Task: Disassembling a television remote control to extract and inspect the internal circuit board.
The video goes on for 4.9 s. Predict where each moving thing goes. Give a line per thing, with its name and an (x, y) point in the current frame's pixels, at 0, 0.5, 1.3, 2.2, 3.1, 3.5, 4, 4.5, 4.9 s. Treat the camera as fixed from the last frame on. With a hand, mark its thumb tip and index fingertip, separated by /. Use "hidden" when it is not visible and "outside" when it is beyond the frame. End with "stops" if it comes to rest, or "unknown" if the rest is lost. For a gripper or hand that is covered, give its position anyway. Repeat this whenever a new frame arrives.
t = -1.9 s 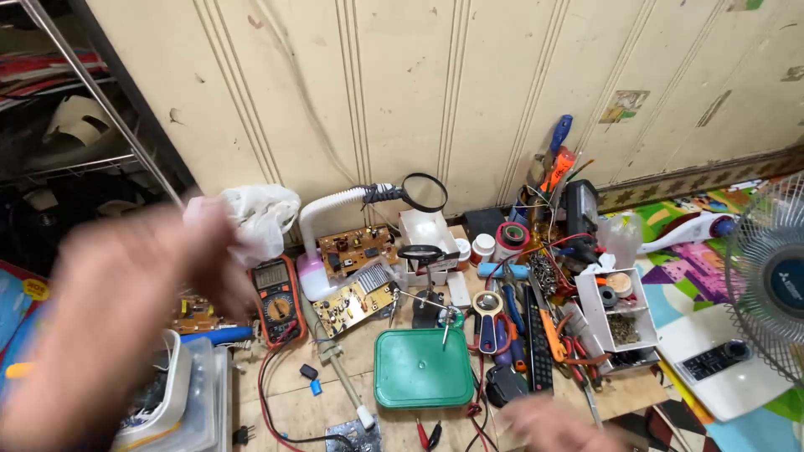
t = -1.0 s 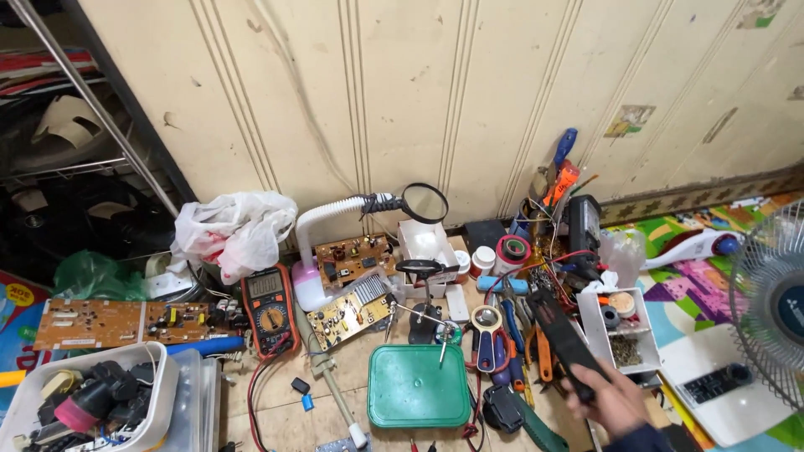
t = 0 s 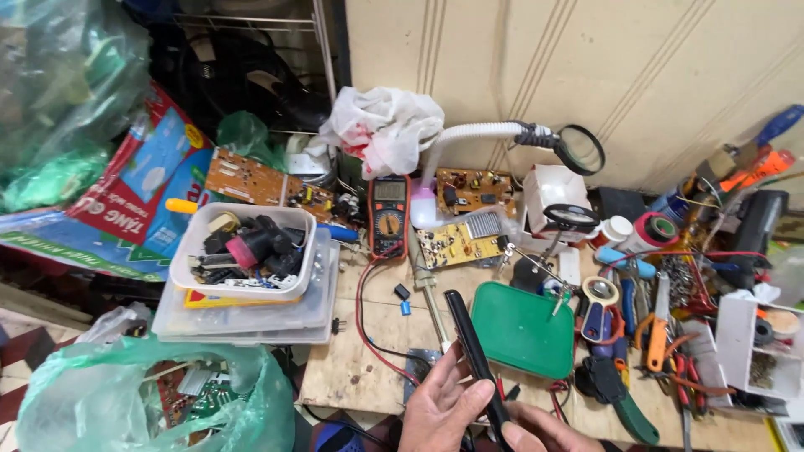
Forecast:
black television remote control: (477, 367) (497, 401) (495, 386) (469, 353) (488, 368) (478, 368) (469, 370) (475, 372) (481, 369)
knife with orange handle: (658, 321) (658, 321) (658, 321) (663, 316) (523, 375) (512, 381) (507, 369) (502, 359) (522, 386)
left hand: (486, 378)/(459, 342) (498, 402)/(468, 371) (521, 430)/(479, 386) (449, 358)/(488, 348) (495, 375)/(483, 337) (486, 373)/(469, 340) (478, 371)/(459, 342) (497, 378)/(462, 347) (504, 389)/(472, 347)
right hand: (505, 427)/(499, 407) (513, 447)/(500, 431) (514, 450)/(512, 416) (653, 342)/(672, 343) (528, 391)/(522, 346) (514, 404)/(507, 353) unknown

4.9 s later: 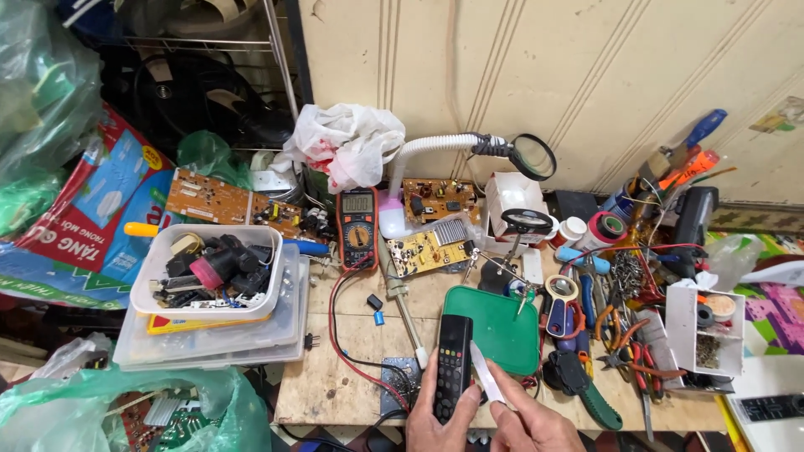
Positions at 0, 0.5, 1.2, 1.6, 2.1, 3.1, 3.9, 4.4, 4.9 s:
black television remote control: (452, 370) (460, 373) (455, 370) (468, 379) (476, 385) (487, 392) (471, 389) (459, 412) (433, 406)
knife with orange handle: (490, 383) (502, 382) (487, 396) (499, 397) (512, 382) (520, 374) (504, 398) (477, 413) hidden
left hand: (474, 387)/(443, 349) (482, 403)/(445, 348) (477, 408)/(441, 345) (493, 423)/(449, 348) (507, 429)/(463, 352) (525, 438)/(469, 352) (499, 416)/(453, 349) (453, 367)/(427, 363) (420, 355)/(413, 343)
right hand: (497, 403)/(488, 360) (513, 414)/(499, 353) (493, 415)/(487, 367) (496, 413)/(495, 367) (513, 397)/(510, 351) (524, 405)/(517, 345) (502, 417)/(492, 363) (489, 451)/(476, 390) outside/(467, 440)

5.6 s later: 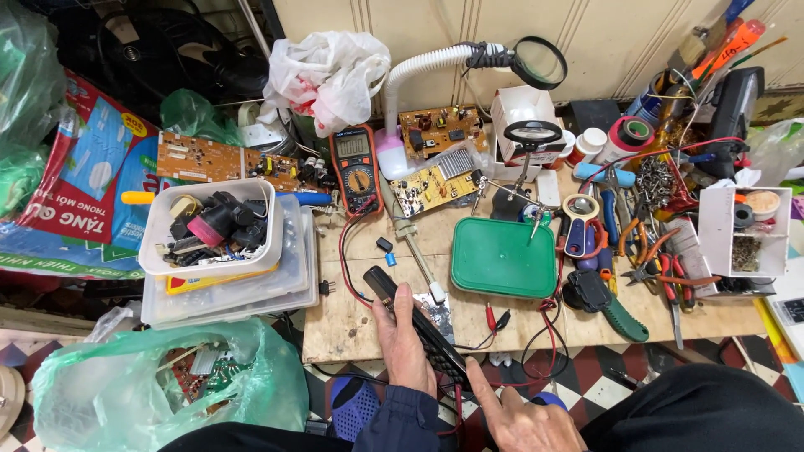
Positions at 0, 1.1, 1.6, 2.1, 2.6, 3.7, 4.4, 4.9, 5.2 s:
black television remote control: (421, 329) (436, 301) (458, 306) (427, 291) (425, 301) (431, 302) (419, 295) (419, 294) (427, 301)
knife with orange handle: hidden (498, 345) (522, 358) (516, 362) (521, 338) (512, 344) (518, 353) (523, 359) (515, 353)
left hand: (399, 290)/(371, 299) (469, 318)/(426, 296) (481, 330)/(458, 290) (455, 306)/(414, 296) (421, 300)/(430, 295) (424, 300)/(437, 296) (432, 301)/(431, 289) (433, 299)/(430, 282) (422, 299)/(433, 298)
right hand: (494, 412)/(469, 361) (526, 389)/(498, 334) (529, 368)/(514, 359) (539, 396)/(519, 347) (544, 372)/(524, 327) (546, 374)/(515, 333) (521, 437)/(527, 336) (536, 377)/(521, 359) (541, 384)/(523, 340)

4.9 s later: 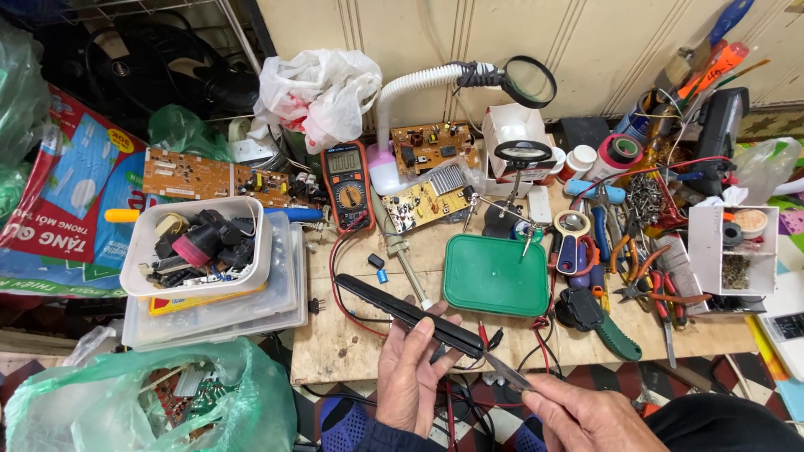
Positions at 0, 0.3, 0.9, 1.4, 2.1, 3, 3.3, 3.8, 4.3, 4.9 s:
black television remote control: (411, 315) (419, 322) (414, 321) (411, 323) (476, 331) (515, 331) (501, 332) (446, 325) (419, 315) (421, 327)
knife with orange handle: (518, 380) (509, 375) (507, 369) (522, 367) (556, 303) (569, 342) (538, 389) (583, 349) (524, 368) (495, 357)
left hand: (425, 321)/(423, 302) (414, 320)/(426, 319) (410, 321)/(417, 315) (409, 320)/(413, 317) (501, 374)/(471, 310) (492, 362)/(459, 307) (469, 321)/(516, 339) (431, 314)/(453, 324) (394, 314)/(421, 309) (393, 318)/(425, 326)
right hand: (530, 400)/(515, 381) (536, 407)/(517, 362) (540, 405)/(516, 358) (549, 380)/(512, 346) (512, 316)/(506, 271) (518, 361)/(504, 296) (530, 391)/(485, 335) (551, 379)/(550, 339) (533, 394)/(523, 364) (532, 374)/(507, 349)

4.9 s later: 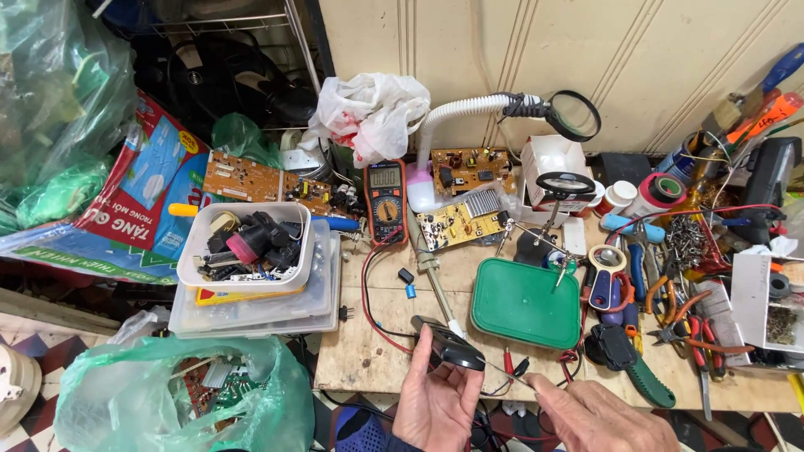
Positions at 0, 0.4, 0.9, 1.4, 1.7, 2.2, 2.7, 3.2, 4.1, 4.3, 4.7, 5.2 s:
black television remote control: (448, 344) (449, 347) (454, 352) (455, 353) (436, 332) (459, 327) (461, 329) (467, 331) (481, 337) (480, 339) (480, 333) (474, 335)
knife with orange handle: (523, 382) (523, 385) (522, 385) (536, 385) (558, 383) (487, 303) (498, 319) (498, 319) (485, 305) (481, 305) (491, 315) (491, 336)
left hand: (422, 331)/(452, 344) (423, 330)/(454, 347) (428, 330)/(459, 351) (439, 333)/(459, 349) (453, 332)/(450, 338) (503, 361)/(472, 342) (491, 363)/(453, 334) (499, 365)/(457, 337) (485, 384)/(491, 362) (483, 379)/(490, 363) (500, 371)/(486, 357) (502, 380)/(475, 355)
right hand: (559, 403)/(536, 375) (560, 411)/(529, 372) (555, 406)/(536, 382) (571, 409)/(549, 369) (586, 415)/(561, 375) (501, 331)/(495, 292) (521, 348)/(501, 297) (514, 368)/(502, 314) (496, 366)/(486, 306) (459, 379)/(485, 302) (498, 366)/(494, 313) (507, 392)/(491, 331)

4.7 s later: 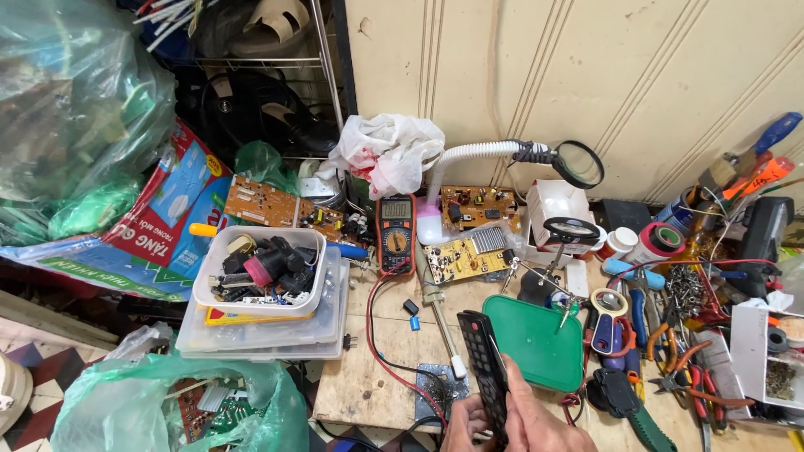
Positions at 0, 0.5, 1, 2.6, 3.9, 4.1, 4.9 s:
black television remote control: (486, 374) (481, 376) (477, 374) (510, 417) (510, 440) (510, 443) (475, 437)
knife with orange handle: (500, 357) (499, 377) (500, 383) (552, 378) hidden hidden (565, 416)
left hand: (506, 415)/(491, 399) (508, 424)/(481, 397) (510, 419)/(473, 391) unknown
right hand: (506, 410)/(504, 355) (513, 438)/(498, 373) (512, 418)/(508, 371) (513, 422)/(502, 365) outside/(502, 400) outside/(503, 401) (522, 425)/(494, 387)

